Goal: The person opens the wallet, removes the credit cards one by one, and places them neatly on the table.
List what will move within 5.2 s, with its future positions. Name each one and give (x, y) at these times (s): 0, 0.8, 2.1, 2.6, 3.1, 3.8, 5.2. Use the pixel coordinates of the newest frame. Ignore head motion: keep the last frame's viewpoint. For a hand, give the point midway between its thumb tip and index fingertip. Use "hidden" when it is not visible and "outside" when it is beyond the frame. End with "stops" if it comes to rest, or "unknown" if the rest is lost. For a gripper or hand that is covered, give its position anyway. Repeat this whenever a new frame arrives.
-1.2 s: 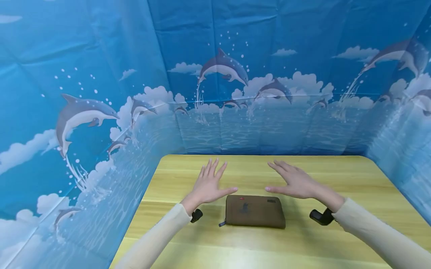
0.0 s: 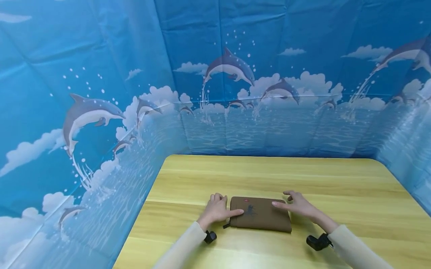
brown zip wallet: (261, 214) (260, 214) (260, 212) (260, 208) stops
left hand: (240, 204) (244, 208) (243, 205) (243, 201) (243, 198) (243, 198) (237, 218)
right hand: (286, 198) (285, 210) (284, 204) (284, 200) (283, 196) (284, 196) (283, 199)

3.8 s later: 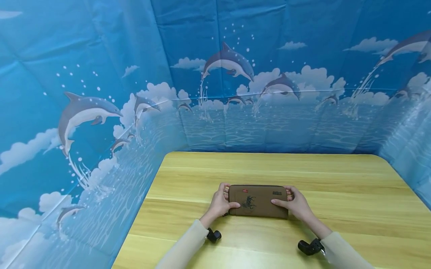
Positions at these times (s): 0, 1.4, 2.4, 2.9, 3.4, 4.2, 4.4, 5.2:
left hand: (242, 195) (236, 216) (233, 217) (233, 218) (232, 216) (232, 214) stops

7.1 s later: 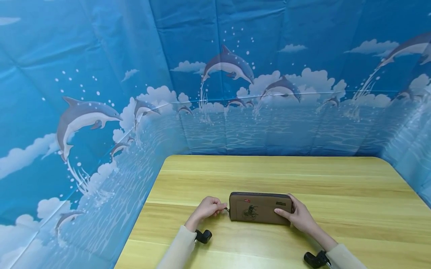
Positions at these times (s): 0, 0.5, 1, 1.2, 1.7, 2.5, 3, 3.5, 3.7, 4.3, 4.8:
left hand: (230, 209) (230, 206) (230, 200) (230, 197) (231, 195) (243, 194) (253, 195) (262, 196) (267, 197) (274, 197) (280, 198)

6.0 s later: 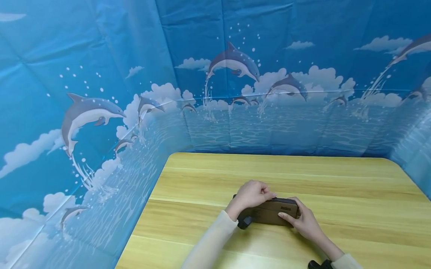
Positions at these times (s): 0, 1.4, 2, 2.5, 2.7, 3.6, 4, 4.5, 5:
left hand: (277, 197) (253, 198) (252, 212) stops
right hand: (287, 208) (287, 208) (288, 208) (288, 208) (287, 208) (278, 199) stops

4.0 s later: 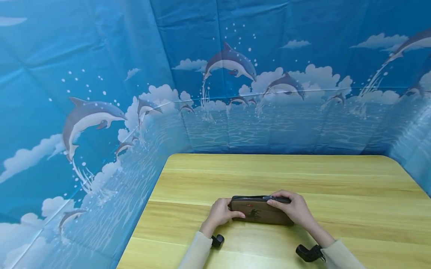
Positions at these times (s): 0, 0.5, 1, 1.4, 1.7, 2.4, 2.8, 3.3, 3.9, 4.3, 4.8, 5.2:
right hand: (276, 199) (275, 198) (276, 199) (278, 198) (279, 197) (283, 196) (288, 199) (288, 198) (294, 197) (294, 198) (299, 200) (302, 202)

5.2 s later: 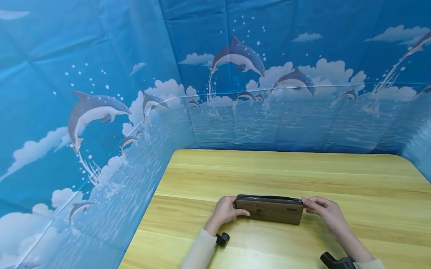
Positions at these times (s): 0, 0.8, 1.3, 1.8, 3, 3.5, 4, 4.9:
right hand: (309, 201) (315, 207) (313, 210) (312, 216) (314, 225) (313, 225) (314, 224) (314, 221)

